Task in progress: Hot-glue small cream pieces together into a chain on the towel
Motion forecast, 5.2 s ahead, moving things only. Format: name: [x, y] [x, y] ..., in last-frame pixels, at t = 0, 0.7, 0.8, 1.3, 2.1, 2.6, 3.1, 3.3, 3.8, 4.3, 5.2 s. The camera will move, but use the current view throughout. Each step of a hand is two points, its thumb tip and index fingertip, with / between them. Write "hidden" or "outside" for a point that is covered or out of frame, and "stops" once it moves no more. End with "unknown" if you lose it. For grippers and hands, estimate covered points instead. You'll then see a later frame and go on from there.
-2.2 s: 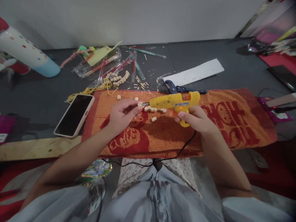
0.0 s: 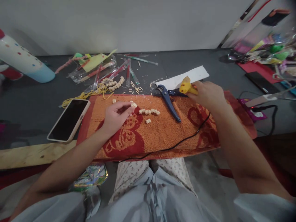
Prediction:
small cream piece: [134, 105] [137, 113] stops
left hand: [135, 107]/[133, 106] [138, 115]/[137, 115] [138, 116]/[137, 116] [138, 116]/[136, 118] [138, 116]/[136, 117] [137, 116]/[135, 118] [138, 116]/[136, 117] [138, 117]/[136, 117] stops
right hand: [185, 94]/[191, 90] [149, 116]/[145, 111] [149, 115]/[145, 112] [149, 114]/[146, 115] stops

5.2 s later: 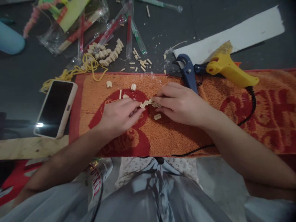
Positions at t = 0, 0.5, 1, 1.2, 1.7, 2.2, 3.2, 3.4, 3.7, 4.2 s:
right hand: [157, 105]/[153, 107] [159, 103]/[153, 104] [177, 97]/[172, 94] [180, 106]/[181, 102] [175, 106]/[178, 108] [176, 106]/[177, 109] [176, 106]/[173, 107] unknown

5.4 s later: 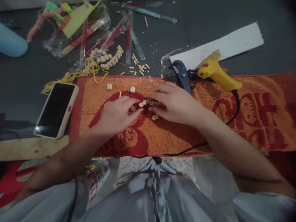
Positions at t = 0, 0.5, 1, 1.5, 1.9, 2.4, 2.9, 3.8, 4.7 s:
chain of cream pieces: [154, 103] [154, 98] [153, 98] [154, 98] [151, 99] [151, 99] [154, 99] [152, 114] [151, 119]
small cream piece: [141, 105] [143, 98] [142, 99] [143, 99] [142, 102] [142, 102] [141, 101] [143, 113] [141, 119]
left hand: [140, 109]/[138, 105] [142, 103]/[142, 101] [141, 103]/[141, 101] [142, 105]/[142, 98] [140, 104]/[141, 102] [140, 104]/[141, 102] [142, 105]/[142, 98] [138, 118]/[147, 107] [139, 121]/[145, 114]
right hand: [150, 107]/[148, 102] [152, 99]/[150, 101] [151, 99]/[152, 103] [152, 98]/[150, 99] [150, 100]/[148, 101] [150, 101]/[147, 101] [151, 102]/[148, 96] [151, 116]/[143, 111] [156, 119]/[145, 116]

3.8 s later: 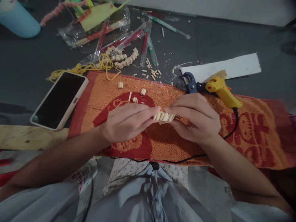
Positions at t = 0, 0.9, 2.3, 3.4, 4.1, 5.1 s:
chain of cream pieces: [167, 117] [168, 122] [165, 105] [169, 104] [165, 108] [161, 111]
small cream piece: [157, 116] [157, 121] [155, 106] [158, 106] [155, 111] [153, 114]
left hand: [152, 119]/[162, 110] [153, 123]/[163, 116] [153, 110]/[154, 100] [150, 102]/[153, 96] [159, 109]/[149, 110] [164, 107]/[150, 110]
right hand: [167, 119]/[163, 113] [171, 123]/[166, 119] [163, 110]/[160, 101] [173, 104]/[163, 99] [168, 109]/[158, 105] [166, 112]/[157, 108]

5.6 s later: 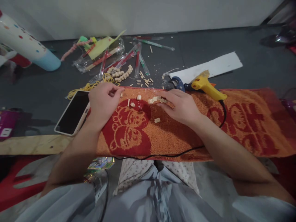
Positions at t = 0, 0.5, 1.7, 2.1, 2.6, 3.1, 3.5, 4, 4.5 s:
chain of cream pieces: [158, 100] [156, 106] [158, 105] [157, 104] [158, 106] [160, 106] [160, 107] [160, 105] [160, 104]
small cream piece: [151, 101] [149, 108] stops
left hand: [123, 90]/[120, 94] [145, 109]/[147, 102] [148, 109]/[149, 107] [148, 109]/[148, 105] [147, 109]/[146, 108] stops
right hand: [159, 103]/[154, 96] [155, 108]/[154, 104] [155, 105]/[153, 105] [154, 105]/[154, 105] [156, 107]/[156, 105] [176, 108]/[180, 110] [174, 109]/[179, 112] [174, 106]/[176, 109] [176, 106]/[176, 109]

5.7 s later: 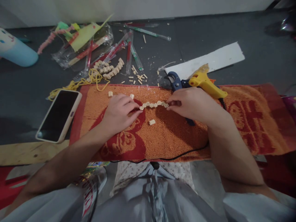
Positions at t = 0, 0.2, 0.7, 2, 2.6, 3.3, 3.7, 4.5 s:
small cream piece: [152, 122] [152, 122] [152, 122] [152, 122] [152, 122] [149, 119] [147, 121] [151, 112]
left hand: [141, 110]/[139, 110] [141, 110]/[138, 109] [141, 111]/[138, 108] [118, 108]/[119, 118] [124, 114]/[124, 124] [145, 121]/[143, 122] [144, 122]/[142, 122] [147, 133]/[137, 135]
right hand: [172, 105]/[171, 109] [172, 105]/[171, 109] [174, 105]/[171, 108] [157, 129]/[162, 131] [154, 122]/[157, 122] [154, 118]/[148, 117] [151, 121]/[146, 119] [149, 116]/[150, 105]

